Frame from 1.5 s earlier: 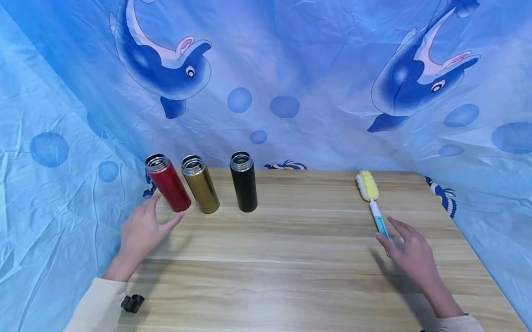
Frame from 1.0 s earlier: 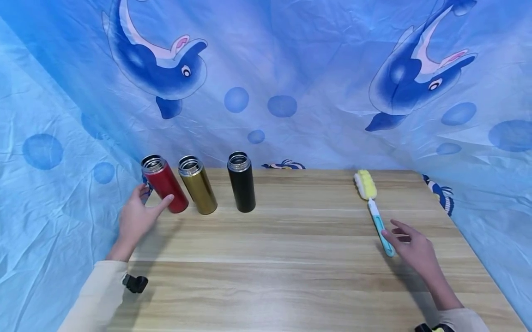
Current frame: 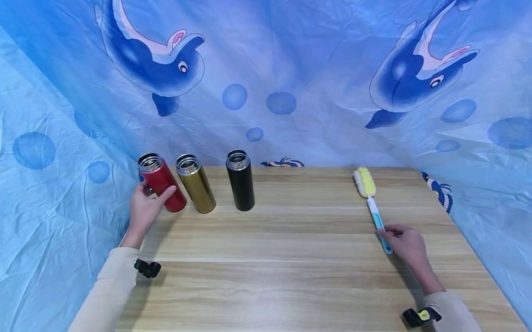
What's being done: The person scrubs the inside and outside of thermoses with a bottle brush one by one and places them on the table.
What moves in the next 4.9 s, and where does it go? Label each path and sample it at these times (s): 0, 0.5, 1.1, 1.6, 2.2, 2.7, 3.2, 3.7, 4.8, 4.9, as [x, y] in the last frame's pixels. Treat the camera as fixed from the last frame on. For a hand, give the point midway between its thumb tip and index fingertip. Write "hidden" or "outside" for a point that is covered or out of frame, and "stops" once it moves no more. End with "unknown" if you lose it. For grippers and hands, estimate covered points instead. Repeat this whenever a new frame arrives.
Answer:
red thermos: [163, 183] [164, 182] [163, 182] [163, 182] [158, 189] [156, 199] [167, 209] [189, 216] [229, 206] [232, 205]
bottle brush with yellow sponge head: [373, 208] [371, 208] [375, 201] [382, 196] [390, 199] [399, 200] [399, 201] [398, 196] [386, 185] [384, 184]
left hand: [151, 183] [154, 183] [154, 183] [153, 183] [149, 190] [149, 200] [160, 211] [182, 218] [217, 213] [221, 213]
right hand: [381, 232] [382, 234] [396, 224] [409, 211] [425, 202] [436, 193] [446, 186] [444, 178] [432, 168] [430, 166]

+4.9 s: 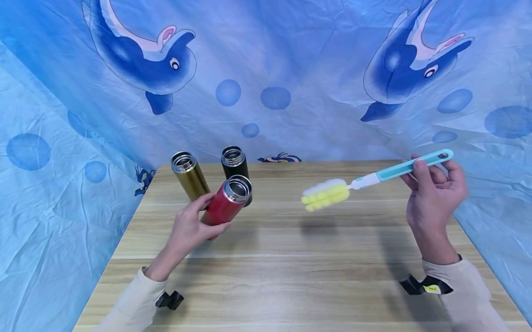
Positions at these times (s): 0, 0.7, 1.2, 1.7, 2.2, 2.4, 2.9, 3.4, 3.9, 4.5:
red thermos: [227, 202] [246, 205] [251, 203] [255, 207] [257, 208] [258, 208] [259, 207] stops
bottle brush with yellow sponge head: [377, 177] [368, 162] [350, 159] [346, 162] [342, 164] [339, 166] [331, 169] [324, 174] [315, 175] [307, 180]
left hand: [217, 210] [235, 211] [241, 211] [247, 213] stops
right hand: [423, 158] [415, 141] [400, 135] [394, 137] [388, 139] [384, 139] [374, 142] [363, 148] [352, 152] [340, 159]

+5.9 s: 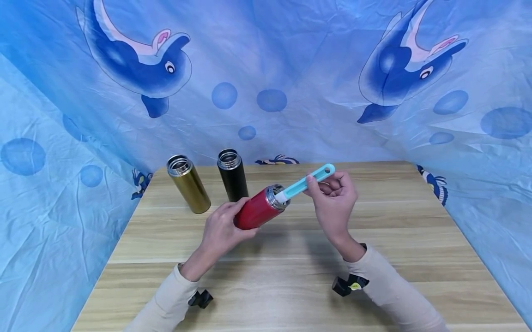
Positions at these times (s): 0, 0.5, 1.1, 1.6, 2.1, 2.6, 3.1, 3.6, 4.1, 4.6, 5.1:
red thermos: [261, 207] [261, 208] [257, 207] [255, 208] stops
bottle brush with yellow sponge head: [284, 195] [281, 196] [277, 196] [284, 193] [289, 190] [295, 188] [290, 188] [280, 192] [277, 197] [278, 197] [289, 192]
right hand: [311, 178] [300, 180] [299, 182] [311, 175] [319, 172] [326, 169] [320, 170] [309, 175] [301, 182] [302, 182] [319, 173]

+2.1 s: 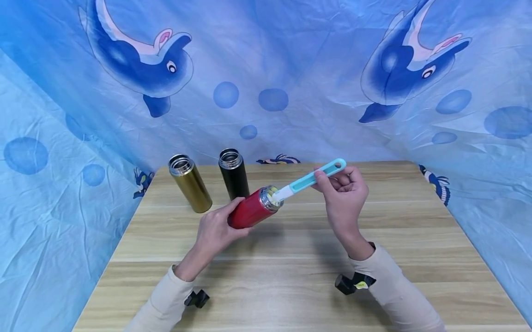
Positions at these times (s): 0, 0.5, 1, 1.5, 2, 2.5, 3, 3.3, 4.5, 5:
bottle brush with yellow sponge head: [290, 190] [296, 187] [291, 187] [281, 191] [279, 196] [279, 197] [290, 191] [294, 189] [311, 185] [318, 182]
right hand: [321, 172] [327, 169] [321, 170] [310, 175] [302, 182] [303, 182] [320, 173] [325, 170] [350, 165] [361, 164]

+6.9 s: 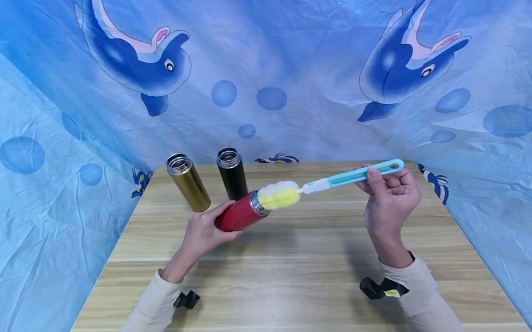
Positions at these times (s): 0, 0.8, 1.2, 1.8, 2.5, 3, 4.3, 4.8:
bottle brush with yellow sponge head: [328, 183] [343, 177] [338, 182] [330, 175] [330, 172] [333, 170] [345, 190] [339, 188]
right hand: [373, 167] [394, 165] [386, 167] [376, 160] [375, 157] [377, 158] [388, 172] [383, 171]

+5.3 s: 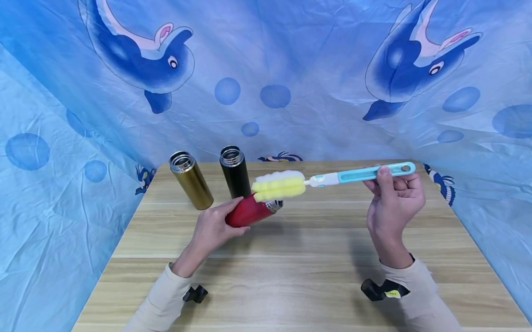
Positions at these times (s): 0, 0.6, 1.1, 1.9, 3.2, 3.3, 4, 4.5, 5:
red thermos: [250, 209] [242, 218] [254, 228] [262, 231] [267, 234] [267, 233] [268, 231] [268, 227] [269, 223]
bottle brush with yellow sponge head: [337, 178] [342, 181] [347, 178] [344, 176] [323, 183] [325, 182] [326, 189] [329, 198] [329, 213]
left hand: [240, 214] [241, 215] [249, 222] [255, 224] [259, 225] [259, 224] [259, 222] [258, 219] [258, 216]
right hand: [383, 168] [389, 169] [395, 166] [389, 168] [361, 175] [362, 175] [364, 182] [366, 190] [366, 203]

